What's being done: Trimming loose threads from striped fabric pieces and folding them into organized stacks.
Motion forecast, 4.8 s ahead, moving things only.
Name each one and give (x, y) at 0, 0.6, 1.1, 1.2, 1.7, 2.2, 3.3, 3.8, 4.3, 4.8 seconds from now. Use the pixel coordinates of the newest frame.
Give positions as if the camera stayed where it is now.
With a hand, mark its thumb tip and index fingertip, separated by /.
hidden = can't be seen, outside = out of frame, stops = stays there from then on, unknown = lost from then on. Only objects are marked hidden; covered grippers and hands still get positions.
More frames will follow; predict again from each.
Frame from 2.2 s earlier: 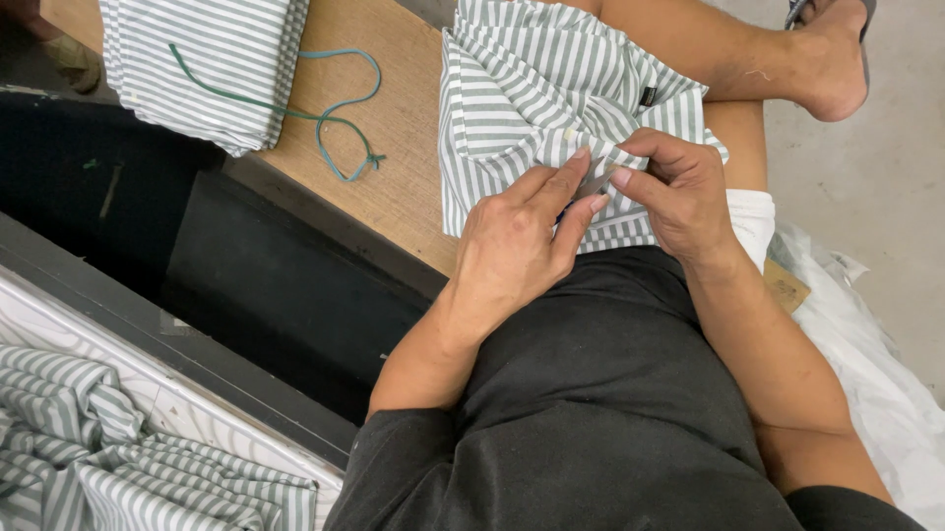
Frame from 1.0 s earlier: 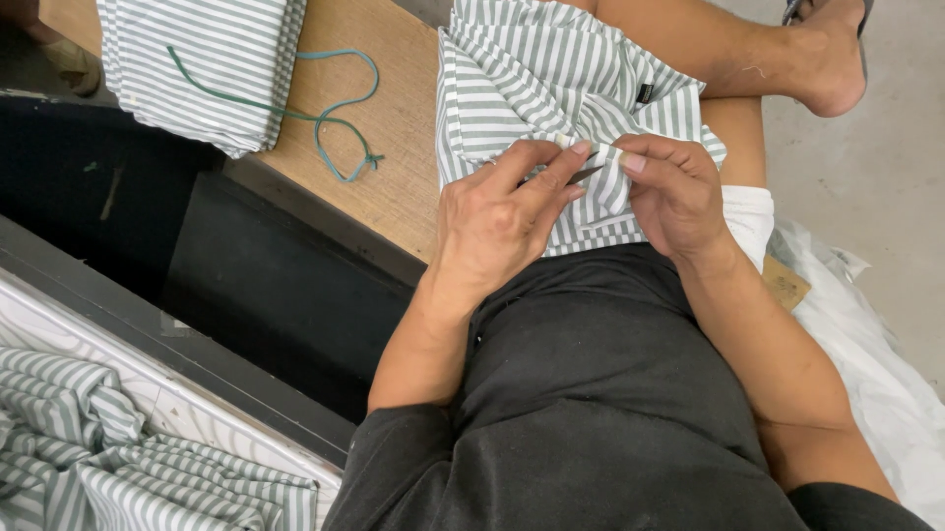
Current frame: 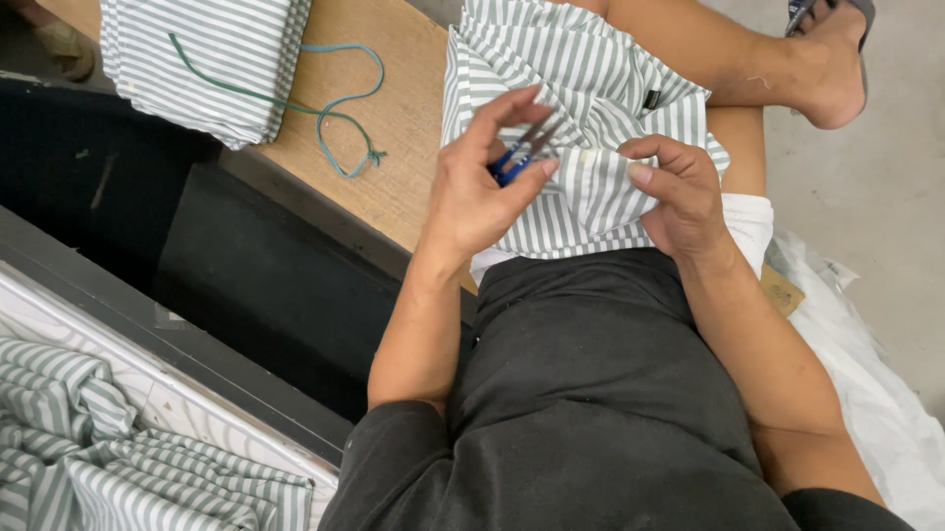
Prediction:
striped fabric stack: (579, 125) (575, 123) (569, 120) (565, 117) (547, 139) outside outside outside (234, 21) (234, 21)
blue thread snips: (520, 153) (519, 163) (377, 92) (414, 111) (422, 124) hidden outside (154, 82) (215, 182) (291, 158)
green and blue tie string: (322, 112) (322, 112) (322, 112) (322, 112) (322, 112) (322, 112) (322, 112) (322, 112) (322, 112) (343, 96)
left hand: (552, 164)/(534, 89) (550, 169)/(552, 121) (389, 88)/(384, 72) (445, 95)/(426, 96) (461, 135)/(474, 110) outside outside outside (212, 160)/(229, 174) (447, 140)/(452, 120)
right hand: (635, 171)/(624, 155) (588, 178)/(619, 98) (781, 12)/(803, 14) (637, 145)/(659, 101) (639, 155)/(641, 117) outside (529, 88)/(522, 70) (539, 91)/(532, 77) (529, 88)/(522, 77) (546, 93)/(542, 81)

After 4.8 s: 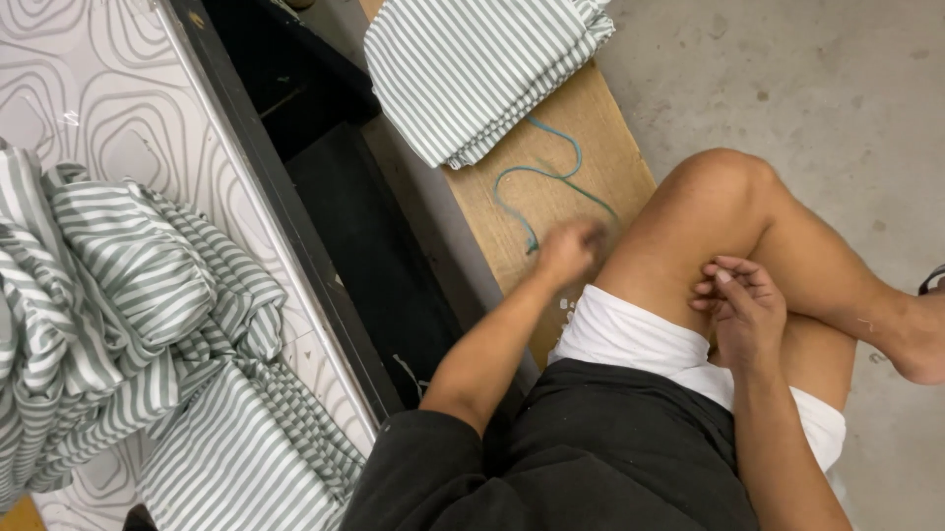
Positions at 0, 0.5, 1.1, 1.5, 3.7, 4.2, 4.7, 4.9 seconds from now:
striped fabric stack: (480, 66) (480, 66) (480, 66) (490, 69) hidden hidden (601, 82) (605, 103)
blue thread snips: (467, 190) (539, 207) (554, 207) (554, 208) (646, 331) (673, 385) (698, 434) (738, 476)
green and blue tie string: (539, 173) (528, 169) (520, 187) (519, 201) (594, 219) (633, 323) (643, 378) (645, 404)
left hand: (593, 244)/(605, 230) (543, 203)/(538, 195) (556, 208)/(549, 195) (555, 207)/(544, 195) (646, 318)/(658, 332) (667, 473)/(666, 450) (694, 413)/(683, 403) (734, 443)/(710, 438)
right hand: (718, 275)/(719, 263) (769, 297)/(760, 287) (601, 38)/outside (521, 80)/(505, 45) unknown

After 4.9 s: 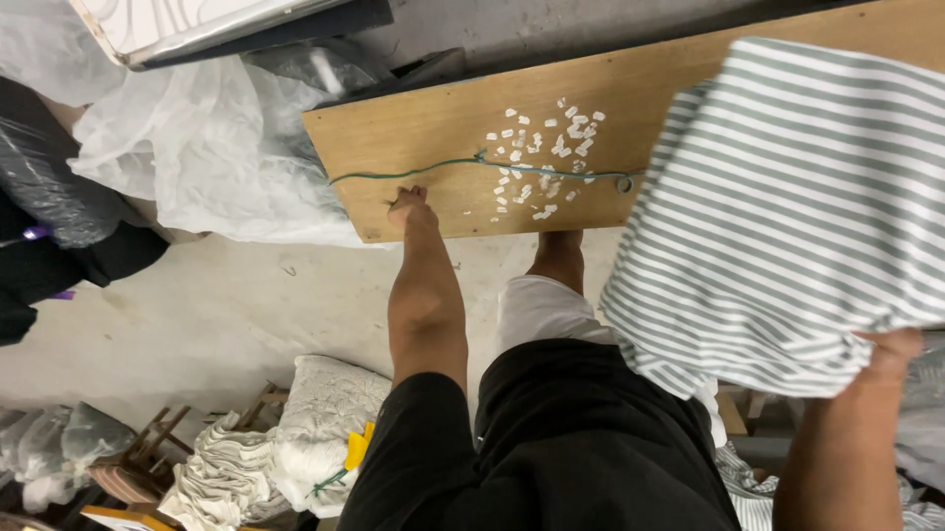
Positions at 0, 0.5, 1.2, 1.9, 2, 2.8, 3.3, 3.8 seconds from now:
striped fabric stack: (790, 221) (647, 202) (586, 164) (653, 160) stops
blue thread snips: (399, 202) hidden hidden hidden hidden (467, 160) (379, 67) outside
green and blue tie string: (481, 159) (481, 159) (481, 159) (771, 147) (772, 149) (800, 122) (801, 112) (801, 112)
white paper tag: (804, 139) (804, 139) (804, 139) (927, 141) (930, 141) stops
left hand: (428, 208)/(427, 187) (519, 207)/(537, 207) (539, 205)/(500, 179) (593, 199)/(544, 164) (591, 201)/(539, 166) (499, 183)/(493, 156) (399, 61)/(363, 35) outside
right hand: (836, 283)/(832, 246) (689, 274)/(695, 232) (720, 185)/(738, 138) (865, 156)/(887, 138) (860, 158)/(884, 142) (761, 129)/(762, 134) (763, 205)/(752, 235) (728, 351)/(727, 345)

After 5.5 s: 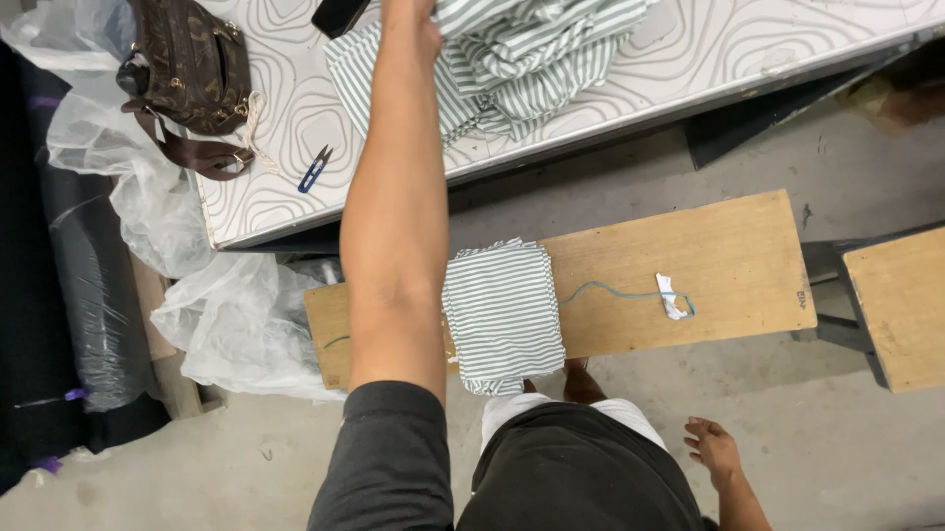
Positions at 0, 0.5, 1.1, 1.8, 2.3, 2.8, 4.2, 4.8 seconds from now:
striped fabric stack: (503, 314) (503, 314) (503, 314) (503, 314) (501, 311) (499, 310) (471, 274) (478, 307)
striped fabric stack: (362, 74) (362, 74) (414, 121) (415, 157) (317, 261) (337, 340) (481, 359) hidden
striped fabric stack: (509, 18) (490, 49) (472, 79) hidden hidden hidden hidden hidden
right hand: (691, 419)/(690, 421) (693, 419)/(689, 418) (686, 393)/(687, 393) (571, 352)/(588, 343) (518, 339)/(548, 330) (508, 333)/(532, 325) (502, 257)/(497, 249) (495, 327)/(487, 287)

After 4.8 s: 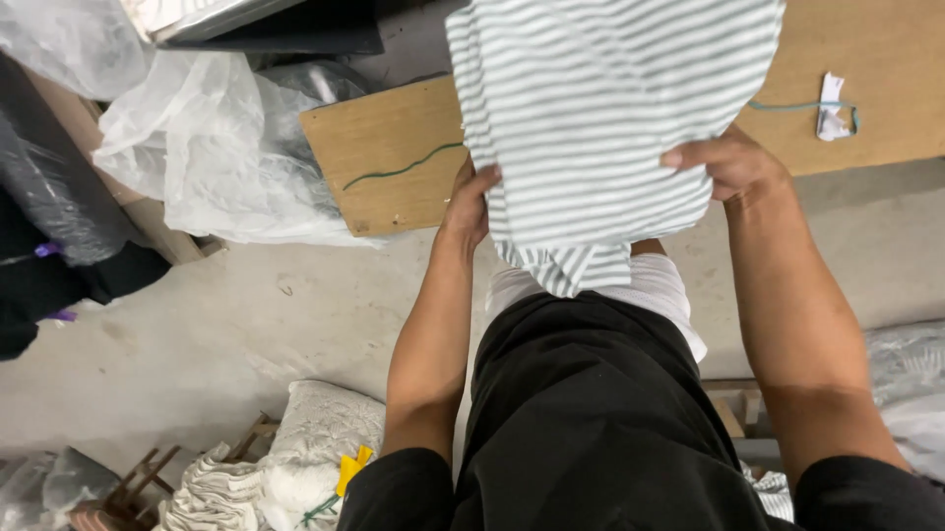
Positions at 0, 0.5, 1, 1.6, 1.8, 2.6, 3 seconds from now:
striped fabric stack: (605, 125) (571, 130) (573, 148) stops
left hand: (501, 160)/(501, 135) (533, 174)/(499, 170) outside outside unknown
right hand: (652, 159)/(631, 92) (597, 185)/(630, 153) (675, 223)/(700, 208) (777, 245)/(776, 242) (797, 241)/(793, 236) (835, 230)/(825, 227) (827, 244)/(817, 242)

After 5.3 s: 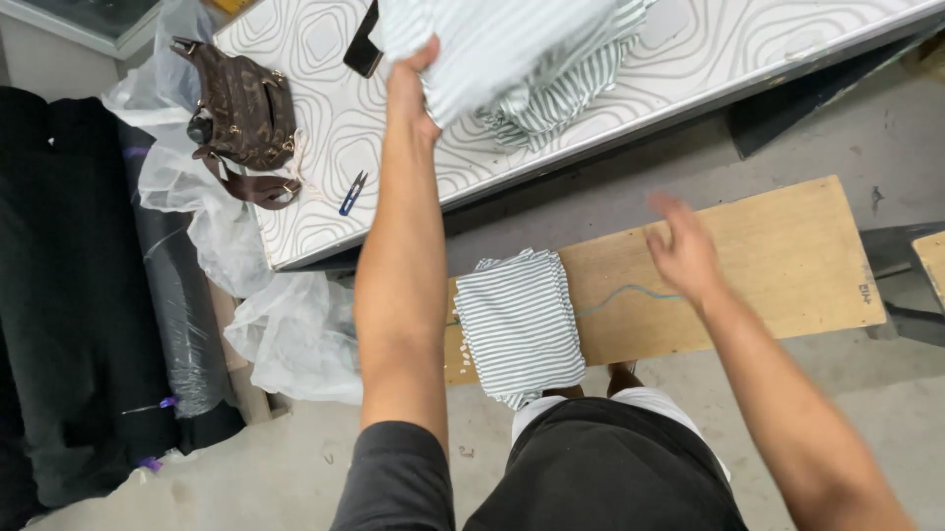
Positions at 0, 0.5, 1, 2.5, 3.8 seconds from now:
striped fabric stack: (495, 44) (507, 44) (459, 46) (480, 339) (492, 320)
left hand: (439, 36)/(443, 27) (429, 34)/(424, 39) (316, 16)/(307, 0) (465, 327)/(460, 332) (453, 103)/(481, 108)

